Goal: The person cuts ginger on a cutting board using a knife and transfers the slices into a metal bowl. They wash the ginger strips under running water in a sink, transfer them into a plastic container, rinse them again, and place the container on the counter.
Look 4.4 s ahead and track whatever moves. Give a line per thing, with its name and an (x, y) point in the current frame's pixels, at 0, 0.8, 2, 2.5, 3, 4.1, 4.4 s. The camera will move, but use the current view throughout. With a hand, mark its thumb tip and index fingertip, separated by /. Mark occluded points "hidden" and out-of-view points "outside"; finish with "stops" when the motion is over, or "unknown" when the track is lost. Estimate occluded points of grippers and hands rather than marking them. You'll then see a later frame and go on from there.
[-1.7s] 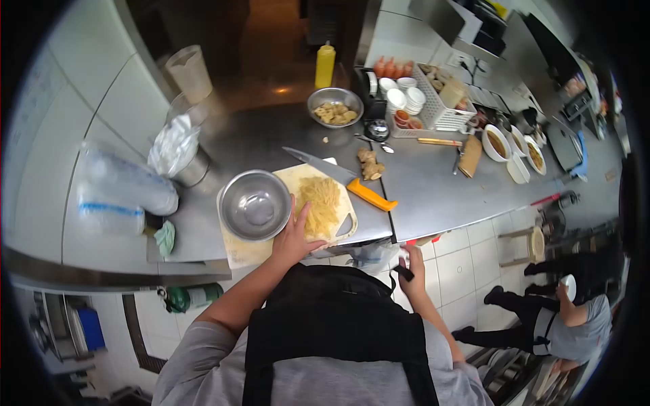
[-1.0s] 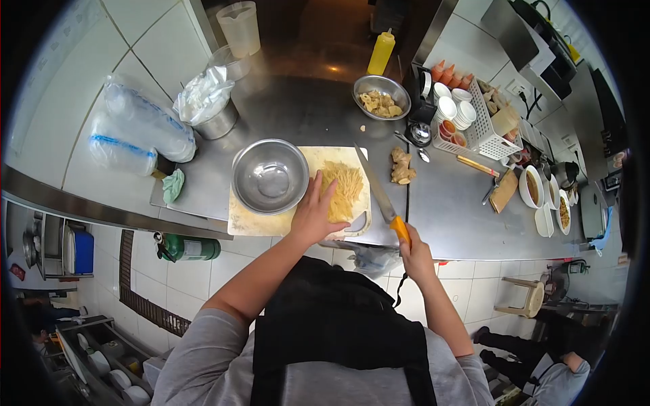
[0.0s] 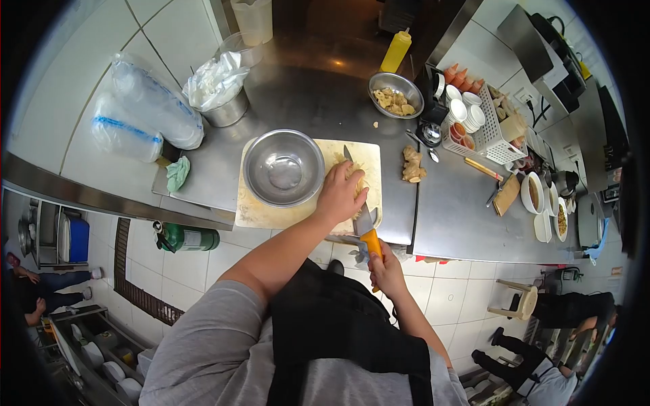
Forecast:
orange-handled knife: (365, 223) (323, 202) (320, 213) (386, 212) (377, 227) (365, 239) (342, 208)
pile of ginger strips: (354, 185) (293, 152) (271, 178) stops
left hand: (365, 190)/(362, 173) (317, 154)/(308, 135) (299, 147)/(283, 118) (275, 163)/(282, 148) (327, 230)/(332, 216) (339, 219)/(345, 214) (283, 181)/(290, 174)
right hand: (372, 254)/(373, 241) (343, 236)/(340, 218) (340, 249)/(337, 233) (393, 253)/(402, 234) (391, 268)/(397, 248) (386, 282)/(379, 267) (366, 252)/(362, 233)

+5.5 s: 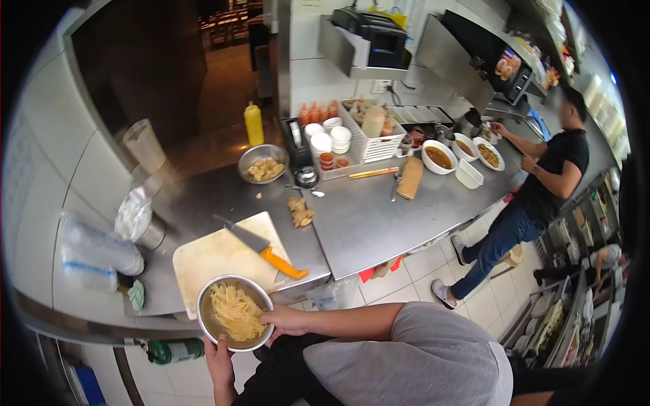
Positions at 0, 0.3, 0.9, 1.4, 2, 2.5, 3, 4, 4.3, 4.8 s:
steel mixing bowl: (236, 313) (202, 340) outside (92, 403) (75, 371) (63, 332) hidden hidden hidden hidden
pile of ginger strips: (236, 312) (193, 347) outside hidden (71, 374) (59, 334) hidden hidden hidden hidden
left hand: (219, 335)/(209, 322) (166, 384)/(169, 376) outside outside unknown
right hand: (254, 318)/(248, 317) (228, 347)/(221, 337) outside (94, 401)/(98, 401) (76, 370)/(80, 370) (62, 330)/(67, 332) unknown

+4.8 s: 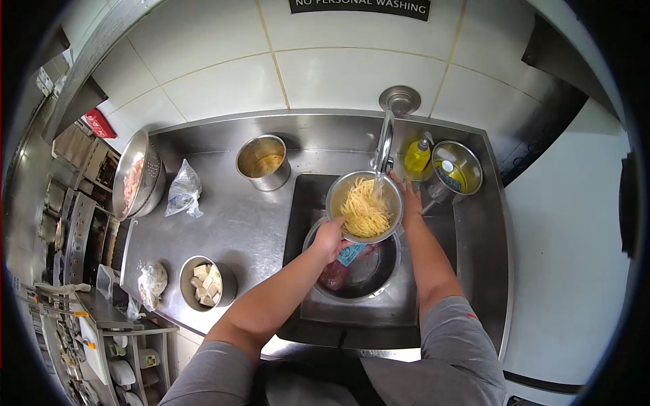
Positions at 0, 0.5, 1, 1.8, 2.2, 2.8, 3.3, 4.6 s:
steel mixing bowl: (365, 206) (383, 208) (373, 207) (361, 248) (367, 250) (377, 203) (381, 230) (267, 298)
pile of ginger strips: (365, 208) (385, 210) (374, 214) (367, 260) (372, 261) (378, 206) (381, 233) (268, 299)
left hand: (343, 215)/(350, 214) (373, 187)/(362, 169) (389, 182)/(387, 181) (349, 269)/(376, 249) (367, 261)/(377, 250) (389, 178)/(387, 179) (359, 204)/(358, 191) (235, 306)/(241, 296)
right hand: (388, 195)/(390, 176) (407, 203)/(395, 202) (400, 198)/(387, 198) (391, 230)/(378, 233) (398, 235)/(386, 236) (407, 197)/(394, 196) (414, 221)/(400, 222) (377, 176)/(378, 173)

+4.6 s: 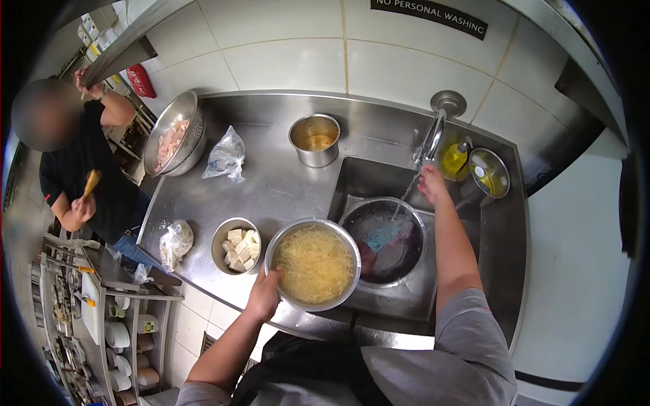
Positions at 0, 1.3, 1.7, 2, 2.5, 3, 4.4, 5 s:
steel mixing bowl: (312, 264) outside outside outside hidden hidden hidden hidden
pile of ginger strips: (313, 265) outside outside outside hidden hidden hidden hidden
left hand: (279, 268)/(283, 259) (251, 384)/(262, 383) outside outside unknown
right hand: (419, 169)/(420, 166) outside (159, 393)/(159, 391) (151, 390)/(152, 387) (138, 386)/(138, 383) outside unknown

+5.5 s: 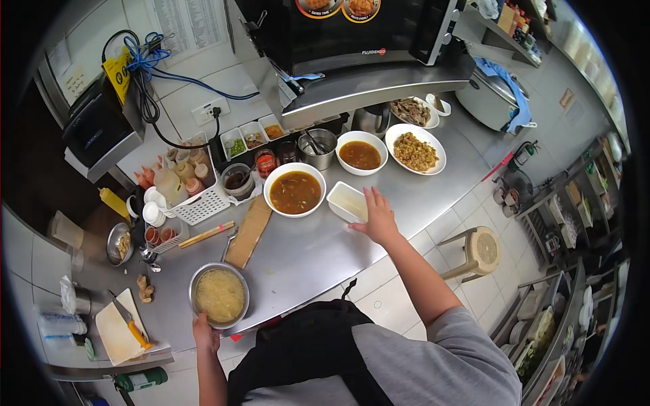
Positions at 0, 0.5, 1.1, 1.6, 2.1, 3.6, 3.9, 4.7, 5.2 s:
pile of ginger strips: (219, 295) (220, 295) (231, 296) (237, 297) (230, 299) (272, 272) stops
white rectangular plastic container: (348, 203) (329, 224) (269, 272) stops
left hand: (202, 310)/(206, 304) (199, 309)/(191, 306) (227, 320)/(221, 278) (223, 313)/(229, 288) (213, 310)/(218, 292) (233, 280)/(236, 265) (224, 286)/(224, 276) (229, 315)/(238, 305) (224, 319)/(230, 304)
right hand: (354, 226)/(367, 191) (338, 242)/(340, 205) (282, 289)/(266, 255) (282, 292)/(266, 257) (324, 298)/(325, 261) (372, 301)/(383, 268) (331, 298)/(331, 267) (246, 319)/(238, 311) (274, 317)/(266, 306)

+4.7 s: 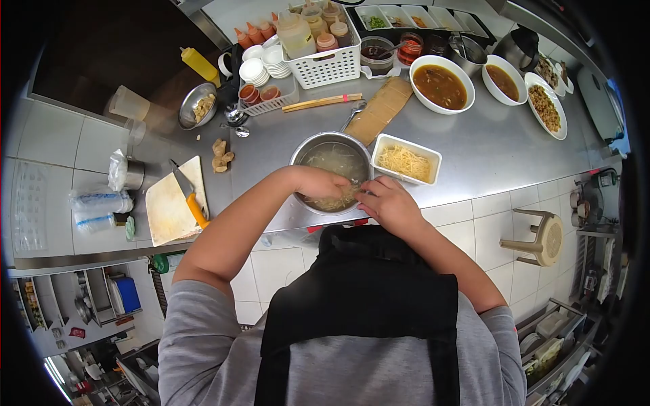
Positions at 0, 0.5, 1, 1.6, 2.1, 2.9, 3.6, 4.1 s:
left hand: (340, 199)/(348, 190) (333, 204)/(343, 186) (384, 166)/(397, 146) (348, 148)/(350, 144) (340, 179)/(338, 169) (337, 169)/(344, 155) (354, 192)/(358, 190) (351, 202)/(354, 199)
right hand: (363, 209)/(357, 197) (400, 215)/(398, 198) (471, 238)/(477, 224) (468, 218)/(469, 206) (419, 169)/(418, 149) (385, 199)/(375, 184) (375, 199)/(365, 185) (395, 198)/(383, 181)

